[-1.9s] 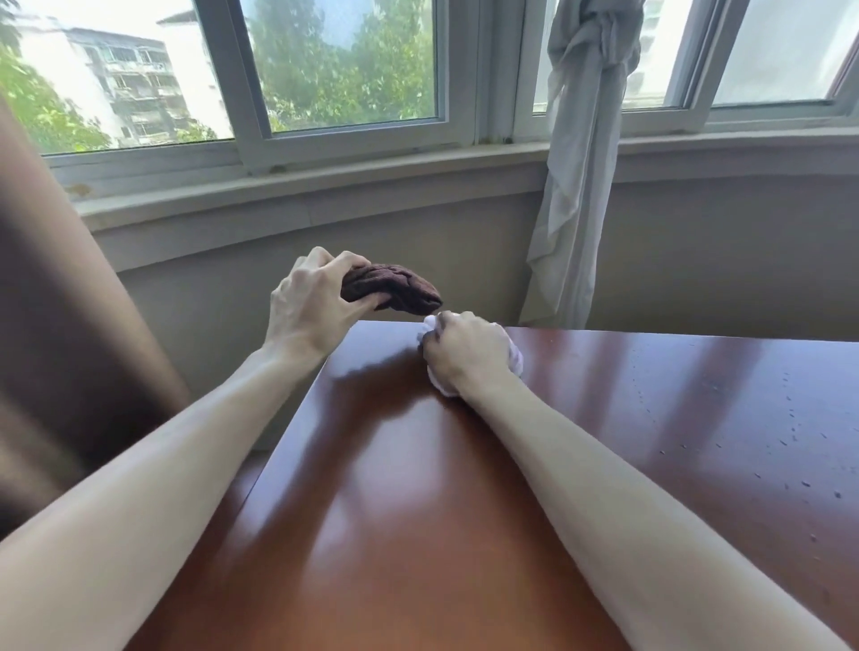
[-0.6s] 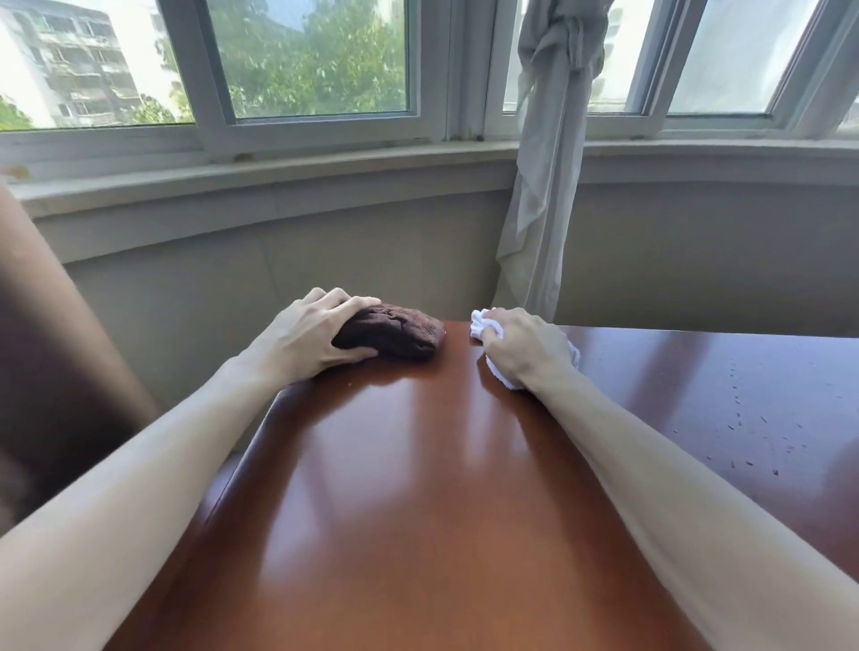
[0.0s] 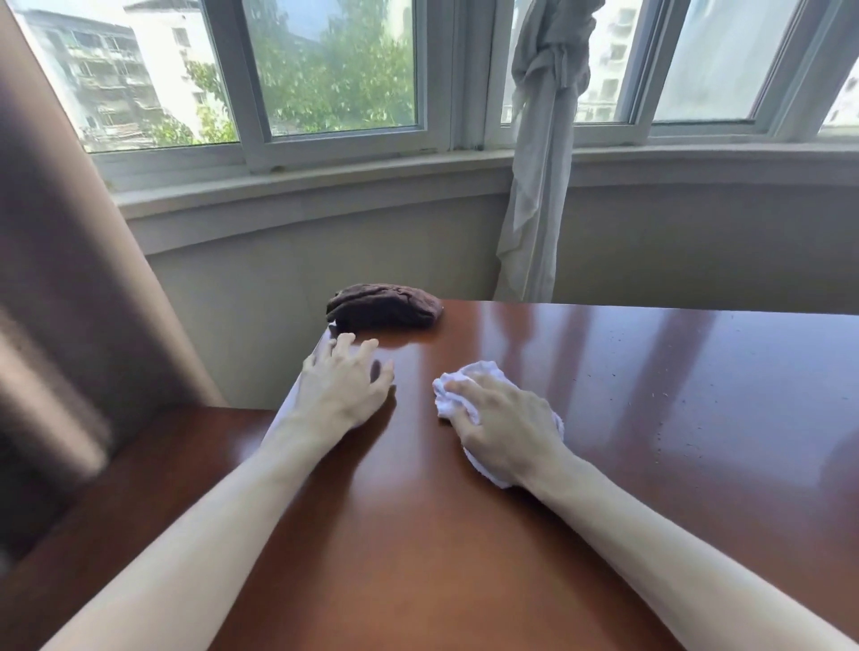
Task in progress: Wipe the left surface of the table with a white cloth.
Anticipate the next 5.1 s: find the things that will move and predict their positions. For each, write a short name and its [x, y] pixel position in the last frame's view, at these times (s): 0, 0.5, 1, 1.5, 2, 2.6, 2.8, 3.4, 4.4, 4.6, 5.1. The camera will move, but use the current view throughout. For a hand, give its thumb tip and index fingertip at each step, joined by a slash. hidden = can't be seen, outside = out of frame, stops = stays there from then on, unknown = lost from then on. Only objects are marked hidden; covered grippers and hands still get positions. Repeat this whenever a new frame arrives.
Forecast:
white cloth: [490, 417] [486, 324] [485, 385] [504, 390] [505, 317] [478, 541] [502, 414] [516, 330] [356, 369] [319, 386] outside
left hand: [386, 362]/[372, 341] [378, 367]/[373, 359] [375, 367]/[374, 363] [375, 367]/[375, 359] [374, 366]/[371, 359] [374, 373]/[374, 366] [373, 373]/[374, 362] [376, 370]/[373, 357] [301, 452]/[275, 415] [298, 449]/[273, 409] [166, 609]/[202, 566]
right hand: [457, 404]/[442, 387] [469, 310]/[461, 318] [457, 369]/[443, 363] [479, 374]/[461, 358] [488, 300]/[476, 299] [451, 543]/[417, 514] [473, 403]/[452, 384] [494, 319]/[481, 314] [325, 362]/[311, 353] [288, 383]/[262, 384] outside

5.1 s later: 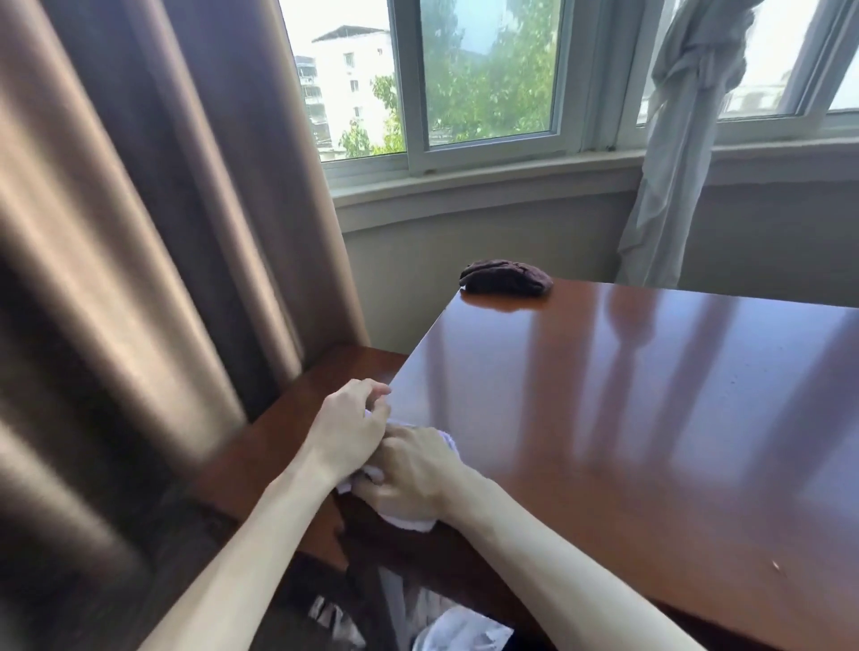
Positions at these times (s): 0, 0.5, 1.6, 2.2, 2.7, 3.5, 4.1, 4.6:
white cloth: [407, 477] [693, 537] [502, 472] [431, 410] [463, 542] [678, 599] [670, 558] [649, 426]
left hand: [378, 398]/[391, 389] [470, 510]/[469, 475] [409, 523]/[410, 427] [405, 514]/[369, 405] [397, 551]/[399, 434] [446, 540]/[453, 464] [460, 501]/[456, 456] [569, 386]/[559, 360]
right hand: [359, 472]/[346, 481] [649, 514]/[622, 482] [475, 454]/[460, 447] [390, 389]/[401, 391] [409, 532]/[399, 495] [626, 536]/[616, 529] [635, 503]/[622, 489] [621, 398]/[602, 381]

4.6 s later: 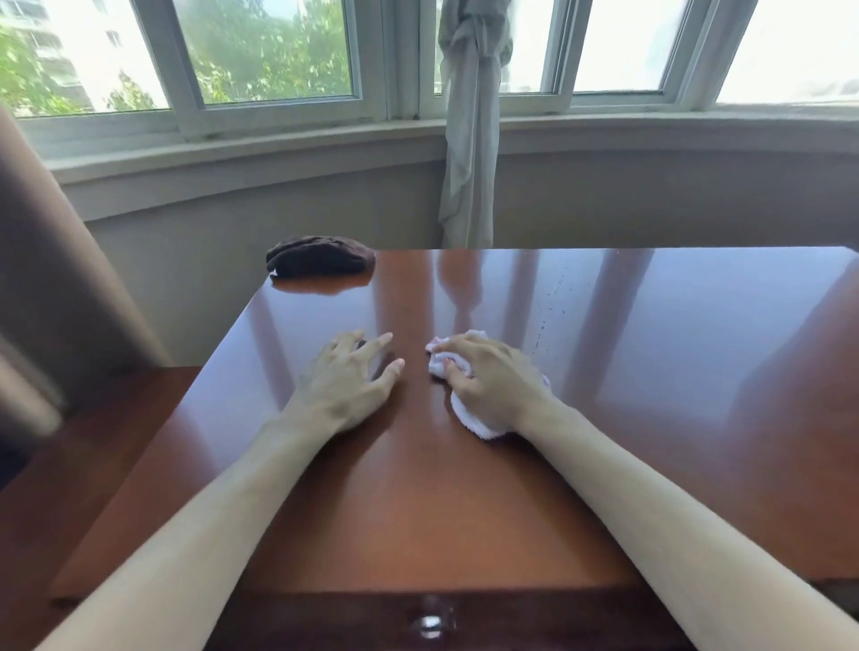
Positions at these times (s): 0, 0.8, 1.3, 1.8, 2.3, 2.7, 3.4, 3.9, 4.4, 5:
white cloth: [479, 384] [479, 303] [510, 411] [470, 267] [497, 330] [532, 395] [505, 271] [560, 422] [524, 282] [538, 349]
left hand: [398, 361]/[387, 335] [403, 352]/[388, 328] [428, 329]/[404, 316] [431, 326]/[415, 301] [429, 329]/[414, 309] [429, 331]/[410, 312] [435, 326]/[415, 305] [432, 329]/[413, 310] stops
right hand: [450, 362]/[431, 348] [461, 287]/[457, 301] [482, 385]/[468, 359] [451, 252]/[451, 254] [475, 310]/[460, 300] [504, 373]/[481, 355] [490, 255]/[485, 258] [530, 395]/[506, 366] [505, 267]/[495, 271] [513, 329]/[499, 322]

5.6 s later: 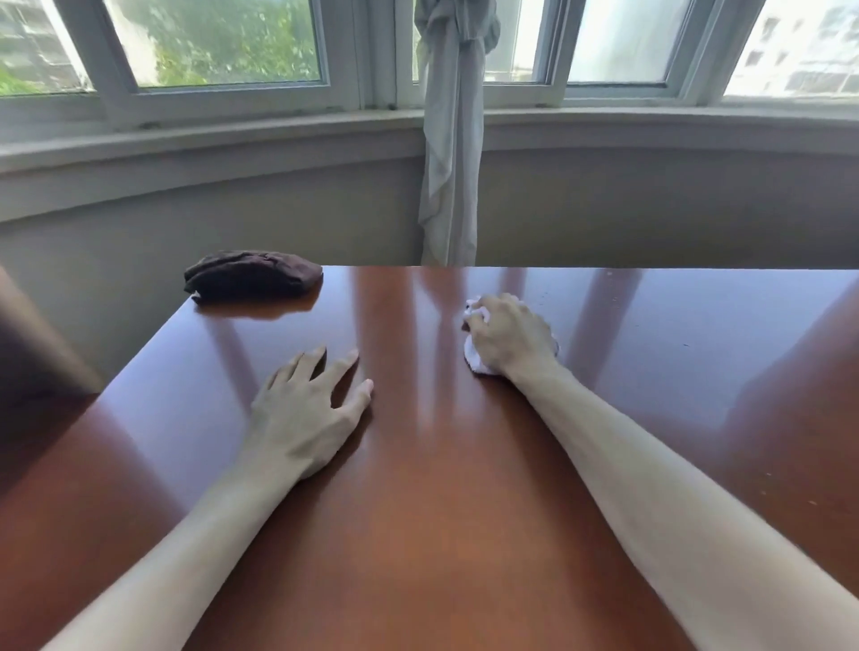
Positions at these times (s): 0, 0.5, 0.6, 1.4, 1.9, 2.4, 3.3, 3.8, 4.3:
white cloth: [502, 338] [464, 318] [446, 370] [416, 287] [414, 305] [472, 519] [501, 327] [543, 460] [512, 289]
left hand: [366, 382]/[353, 350] [367, 381]/[353, 348] [366, 381]/[353, 350] [360, 378]/[353, 337] [363, 380]/[353, 343] [359, 386]/[349, 355] [361, 383]/[353, 350] [420, 373]/[401, 342] [430, 374]/[415, 336]
right hand: [479, 315]/[469, 317] [447, 313]/[430, 308] [425, 356]/[407, 349] [393, 268]/[394, 269] [390, 296]/[378, 290] [457, 499]/[409, 473] [482, 311]/[469, 313] [510, 434]/[490, 435] [495, 273]/[488, 277]

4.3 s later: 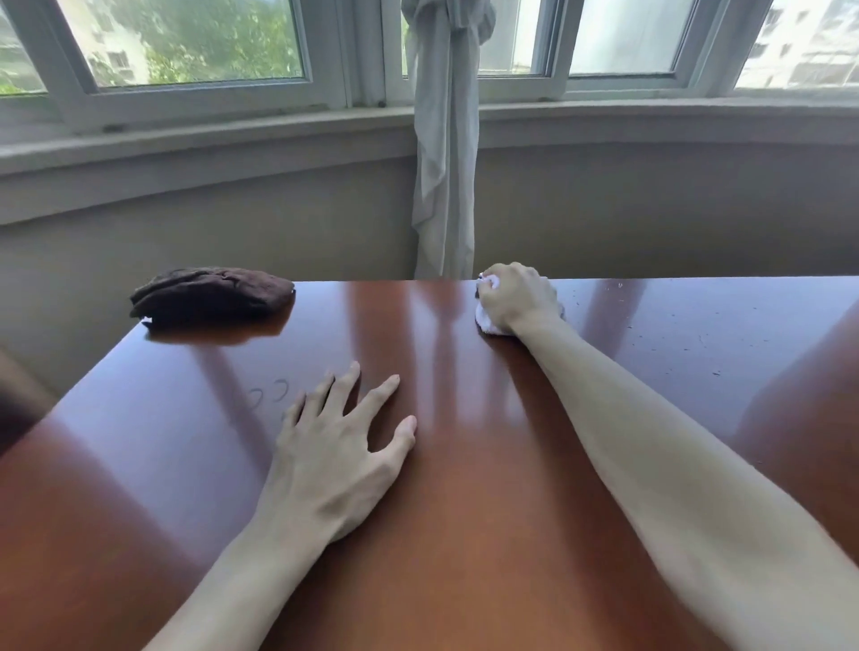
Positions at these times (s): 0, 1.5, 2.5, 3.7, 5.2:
white cloth: [510, 305] [515, 339] [523, 305] [517, 309] outside
left hand: [408, 421]/[393, 369] [404, 413]/[391, 365] [406, 411]/[394, 363] [401, 413]/[391, 372] outside
right hand: [490, 287]/[483, 291] [489, 320]/[476, 315] [499, 288]/[490, 286] [489, 292]/[489, 294] outside

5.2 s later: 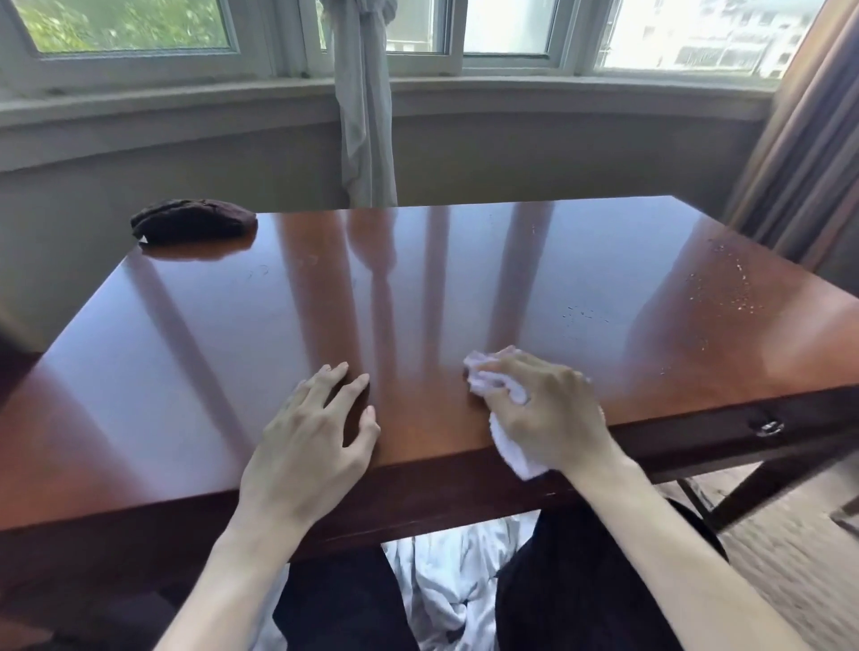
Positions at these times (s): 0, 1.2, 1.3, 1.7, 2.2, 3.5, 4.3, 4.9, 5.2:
white cloth: [517, 409] [373, 476] [460, 453] [470, 434] [529, 371] [462, 233] [461, 250] [461, 226] [470, 303]
left hand: [367, 409]/[366, 376] [320, 484]/[303, 428] [329, 495]/[304, 427] [419, 459]/[402, 383] [408, 405]/[408, 403] [409, 273]/[399, 252] stops
right hand: [488, 382]/[472, 361] [318, 441]/[331, 455] [411, 412]/[423, 429] [426, 392]/[439, 405] [500, 343]/[486, 333] [444, 219]/[445, 219] [439, 233]/[431, 232] [440, 212]/[437, 217] [447, 285]/[430, 276]

